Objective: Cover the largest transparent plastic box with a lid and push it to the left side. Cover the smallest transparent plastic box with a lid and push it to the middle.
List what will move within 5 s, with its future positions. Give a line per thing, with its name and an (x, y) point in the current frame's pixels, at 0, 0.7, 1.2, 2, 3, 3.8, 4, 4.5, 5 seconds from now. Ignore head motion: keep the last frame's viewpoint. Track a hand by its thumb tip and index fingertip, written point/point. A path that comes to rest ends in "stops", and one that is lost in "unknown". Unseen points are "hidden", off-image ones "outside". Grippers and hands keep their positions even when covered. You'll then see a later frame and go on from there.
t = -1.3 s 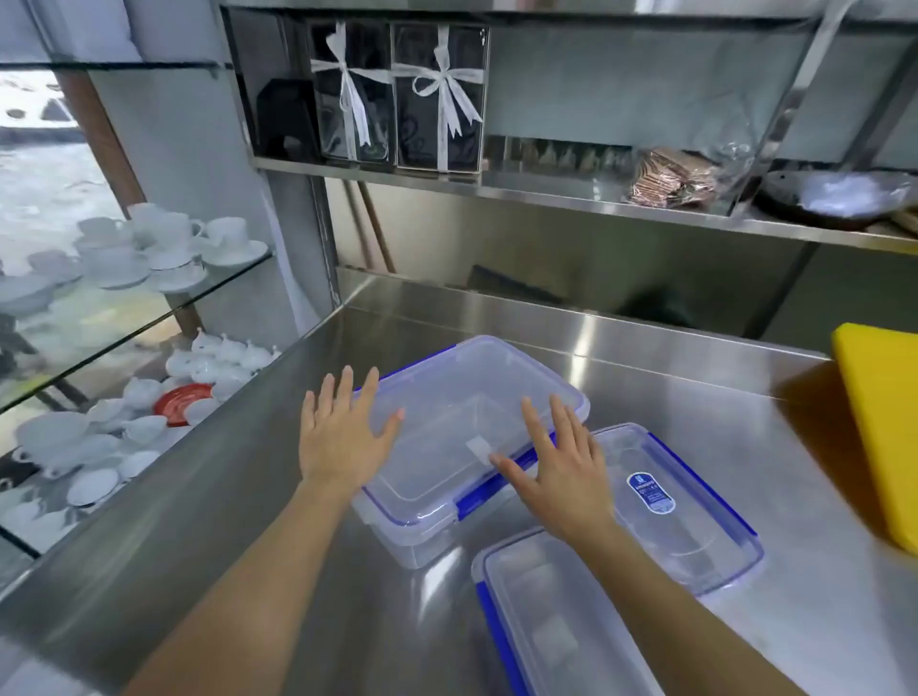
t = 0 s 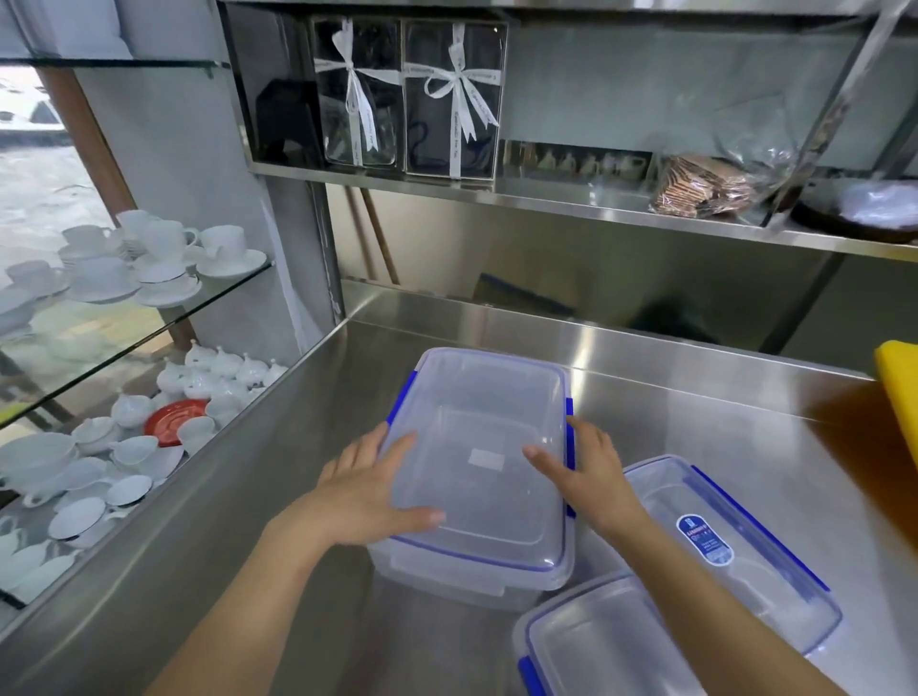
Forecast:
large clear plastic box with blue-clip lid: (479, 466) (479, 417) (484, 380) (475, 379) stops
small clear plastic box with blue label on lid: (716, 552) (716, 552) (716, 552) (700, 557) (677, 502) (648, 397) stops
medium clear plastic box with blue-clip lid: (610, 653) (610, 653) (610, 653) (610, 653) (610, 653) (610, 653) (610, 653) (610, 653) outside
left hand: (442, 513)/(417, 425) (445, 492)/(446, 453) (459, 473)/(444, 395) (659, 537)/(627, 536) (684, 535)/(662, 522) (648, 473)/(627, 397) (646, 467)/(630, 398) (635, 553)/(608, 498) (581, 646)/(570, 599)
right hand: (525, 442)/(556, 414) (508, 511)/(515, 439) (519, 435)/(530, 388) (706, 551)/(697, 472) (703, 587)/(698, 502) (654, 461)/(684, 409) (652, 461)/(684, 407) (647, 542)/(644, 510) (649, 639)/(636, 595)

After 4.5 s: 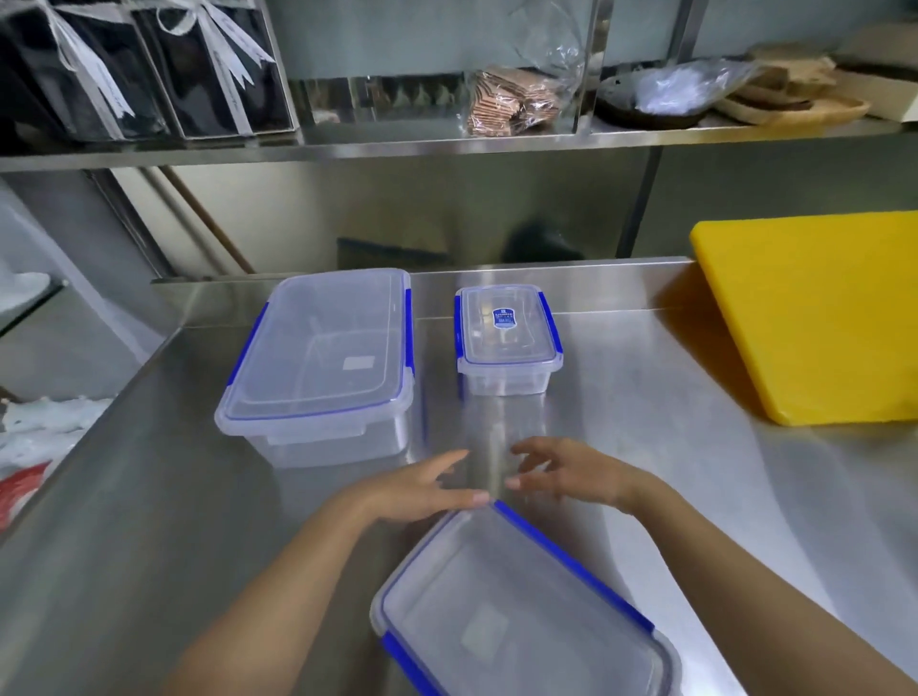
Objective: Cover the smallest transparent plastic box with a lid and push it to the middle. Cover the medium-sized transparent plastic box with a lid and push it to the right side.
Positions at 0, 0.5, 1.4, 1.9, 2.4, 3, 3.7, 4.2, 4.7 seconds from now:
medium clear plastic box with blue-clip lid: (519, 614) (520, 622) (527, 558) (599, 474) (622, 390) (597, 336) (664, 333) (676, 334) (676, 334)
left hand: (491, 497)/(472, 446) (449, 609)/(443, 560) outside/(458, 515) (624, 592)/(567, 473) (638, 449)/(612, 401) (636, 386)/(574, 337) (717, 383)/(651, 334) (540, 332)/(501, 305) (507, 346)/(469, 331)
right hand: (503, 481)/(506, 446) (508, 578)/(499, 535) outside/(578, 520) (683, 566)/(671, 488) (670, 465)/(686, 396) (627, 388)/(645, 327) (696, 377)/(717, 327) (593, 356)/(607, 318) (529, 366)/(541, 327)

